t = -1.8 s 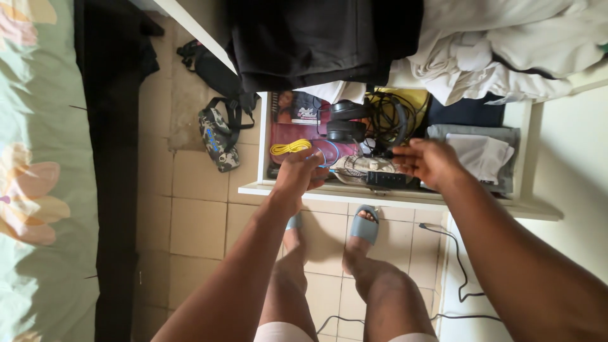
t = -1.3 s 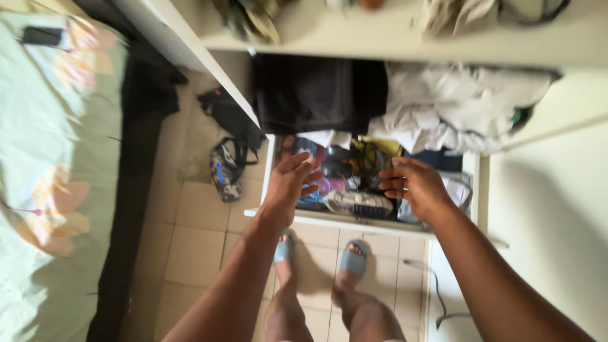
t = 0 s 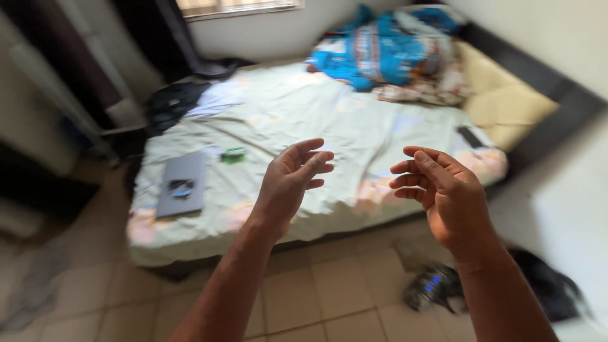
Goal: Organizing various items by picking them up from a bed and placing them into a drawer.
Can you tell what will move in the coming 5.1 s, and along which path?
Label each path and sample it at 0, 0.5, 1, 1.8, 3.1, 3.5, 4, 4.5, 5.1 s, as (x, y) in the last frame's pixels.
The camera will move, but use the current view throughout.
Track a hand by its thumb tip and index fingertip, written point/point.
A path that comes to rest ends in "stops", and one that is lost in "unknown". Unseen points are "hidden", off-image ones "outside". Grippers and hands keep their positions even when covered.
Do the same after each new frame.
green bottle with black cap: (233, 155) (233, 155) (233, 155) (233, 155) (233, 155) (233, 155) (234, 150) (238, 166) (224, 131)
small blue packets: (181, 193) (181, 193) (181, 193) (181, 193) (186, 187) (189, 191) (190, 198) (188, 196) (190, 146)
left hand: (326, 154)/(322, 143) (189, 128)/(189, 124) (157, 106)/(155, 110) (148, 144)/(148, 146) (178, 181)/(169, 175) (179, 184)/(173, 179) (179, 190)/(177, 186) (177, 186)/(181, 183) (181, 131)/(182, 133)
right hand: (420, 155)/(407, 152) (258, 105)/(252, 109) (207, 81)/(205, 87) (175, 123)/(181, 127) (182, 171)/(190, 164) (183, 167)/(192, 162) (227, 148)/(225, 140) (221, 162)/(233, 160) (206, 121)/(213, 120)

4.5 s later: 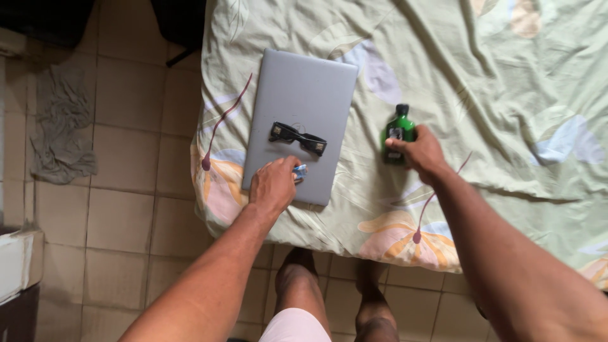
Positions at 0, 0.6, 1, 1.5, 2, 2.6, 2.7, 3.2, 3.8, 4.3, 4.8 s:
green bottle with black cap: (399, 136) (503, 183) outside outside outside outside outside outside outside outside outside
small blue packets: (298, 173) (401, 184) outside outside outside outside outside outside outside outside outside
left hand: (292, 176)/(298, 166) (402, 176)/(388, 155) outside outside outside outside outside outside outside outside outside
right hand: (385, 143)/(404, 138) (526, 216)/(529, 185) outside outside outside outside outside outside outside outside outside

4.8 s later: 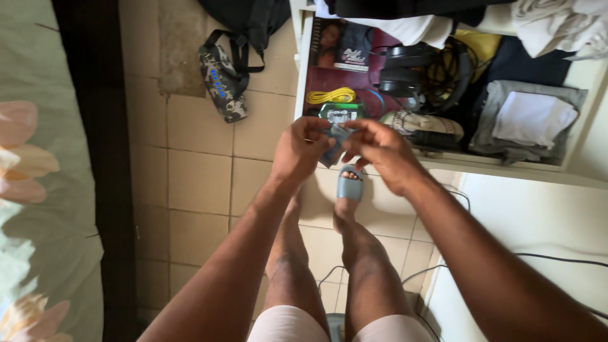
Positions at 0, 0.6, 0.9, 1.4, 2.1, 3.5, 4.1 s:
small blue packets: (335, 143) (384, 111) (379, 110) (379, 110) hidden hidden hidden
left hand: (332, 142)/(328, 127) (328, 149)/(319, 134) (330, 142)/(320, 127) (187, 164)/(181, 116) unknown
right hand: (342, 146)/(343, 125) (395, 110)/(406, 108) (390, 133)/(395, 120) (423, 91)/(416, 55) unknown

